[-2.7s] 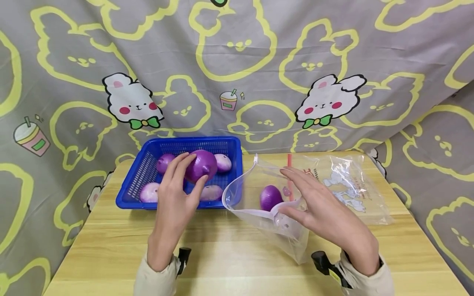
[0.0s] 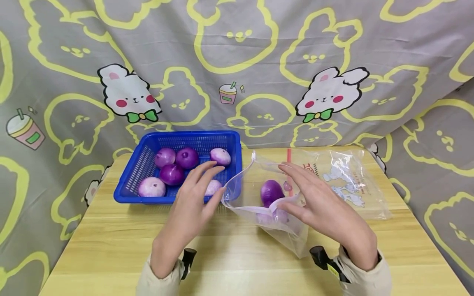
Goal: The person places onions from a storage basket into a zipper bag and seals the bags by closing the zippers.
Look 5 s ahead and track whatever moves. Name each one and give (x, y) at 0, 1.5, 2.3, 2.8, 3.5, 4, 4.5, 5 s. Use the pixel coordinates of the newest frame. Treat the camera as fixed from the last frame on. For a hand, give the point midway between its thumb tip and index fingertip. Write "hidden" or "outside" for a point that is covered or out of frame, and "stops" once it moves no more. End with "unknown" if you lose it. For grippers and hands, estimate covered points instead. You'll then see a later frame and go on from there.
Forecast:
pale purple-and-white onion: (213, 188) (213, 188) (213, 188) (216, 188) (207, 184) (204, 176) (205, 171) (205, 168)
left hand: (224, 179) (210, 172) (207, 178) (208, 180) (207, 182) (206, 175) (206, 170) (206, 167)

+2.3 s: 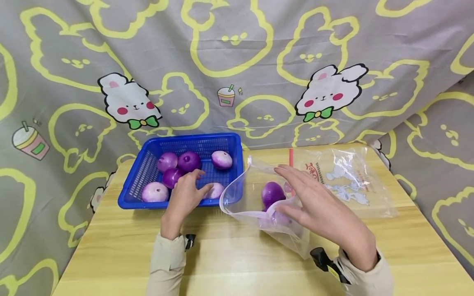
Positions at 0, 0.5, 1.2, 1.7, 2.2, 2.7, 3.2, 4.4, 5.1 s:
pale purple-and-white onion: (215, 191) (214, 191) (208, 188) (205, 179) (206, 174) (206, 171) (206, 169) (210, 168) (236, 185)
left hand: (208, 181) (209, 183) (208, 185) (206, 178) (206, 173) (206, 170) (206, 168) (210, 169) (237, 187)

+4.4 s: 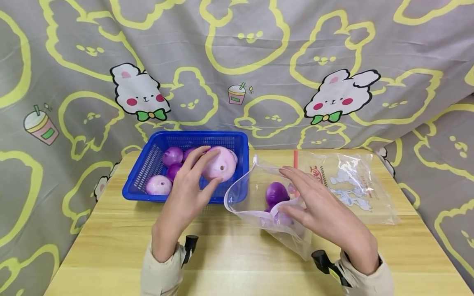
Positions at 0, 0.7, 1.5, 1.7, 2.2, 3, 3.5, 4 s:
clear zipper bag with white zipper: hidden (272, 210) (275, 210) (274, 208) (277, 199) (284, 198) (288, 198) (285, 201)
pale purple-and-white onion: (219, 164) (245, 184) (254, 192) (252, 194) (267, 187) stops
left hand: (221, 166) (248, 185) (260, 193) (258, 193) (250, 184) (239, 180) (222, 182) (199, 183)

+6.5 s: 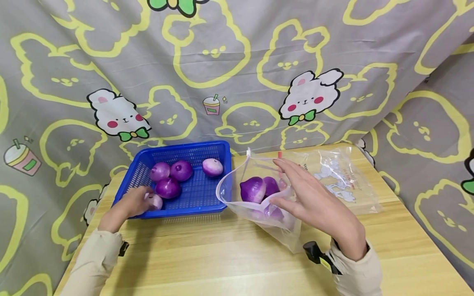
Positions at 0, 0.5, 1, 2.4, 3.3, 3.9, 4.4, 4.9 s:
clear zipper bag with white zipper: (262, 201) (262, 202) hidden (260, 205) (265, 214) (259, 209) (258, 202) (257, 204)
pale purple-and-white onion: (152, 201) (148, 200) (148, 197) (175, 183) (242, 188) (257, 197) (244, 193) (239, 194)
left hand: (153, 202) (149, 199) (148, 195) (178, 185) (245, 190) (262, 195) (253, 201) (245, 196)

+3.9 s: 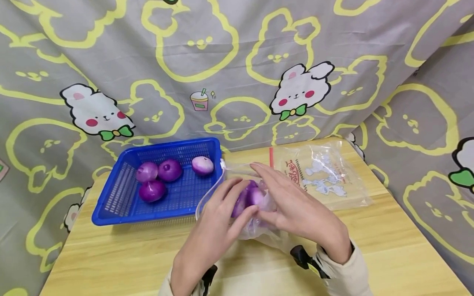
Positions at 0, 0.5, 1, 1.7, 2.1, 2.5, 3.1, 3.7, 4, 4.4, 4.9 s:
pale purple-and-white onion: (250, 200) (238, 198) (235, 198) hidden hidden hidden hidden hidden hidden hidden hidden
left hand: (254, 195) (245, 202) (237, 198) (213, 196) (198, 192) (186, 187) (161, 187) (149, 184) (153, 189) (154, 192) (158, 190)

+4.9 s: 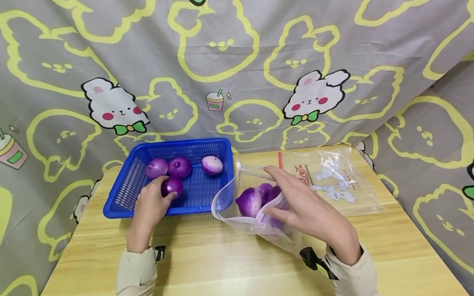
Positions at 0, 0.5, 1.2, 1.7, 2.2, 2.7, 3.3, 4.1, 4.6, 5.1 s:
clear zipper bag with white zipper: (258, 210) (258, 210) (258, 211) (257, 211) (257, 212) (257, 211) (259, 212) (259, 220) (248, 223) (244, 232)
dark purple onion: (172, 188) (171, 187) (176, 183) (178, 181) (183, 180) (193, 183) (217, 192) (261, 205) (252, 231) (252, 231)
left hand: (170, 187) (171, 185) (175, 182) (179, 180) (186, 181) (196, 185) (218, 197) (260, 211) (221, 195) (226, 197)
right hand: (265, 190) (264, 190) (263, 190) (263, 190) (263, 190) (263, 191) (263, 192) (262, 205) (260, 205) (264, 212)

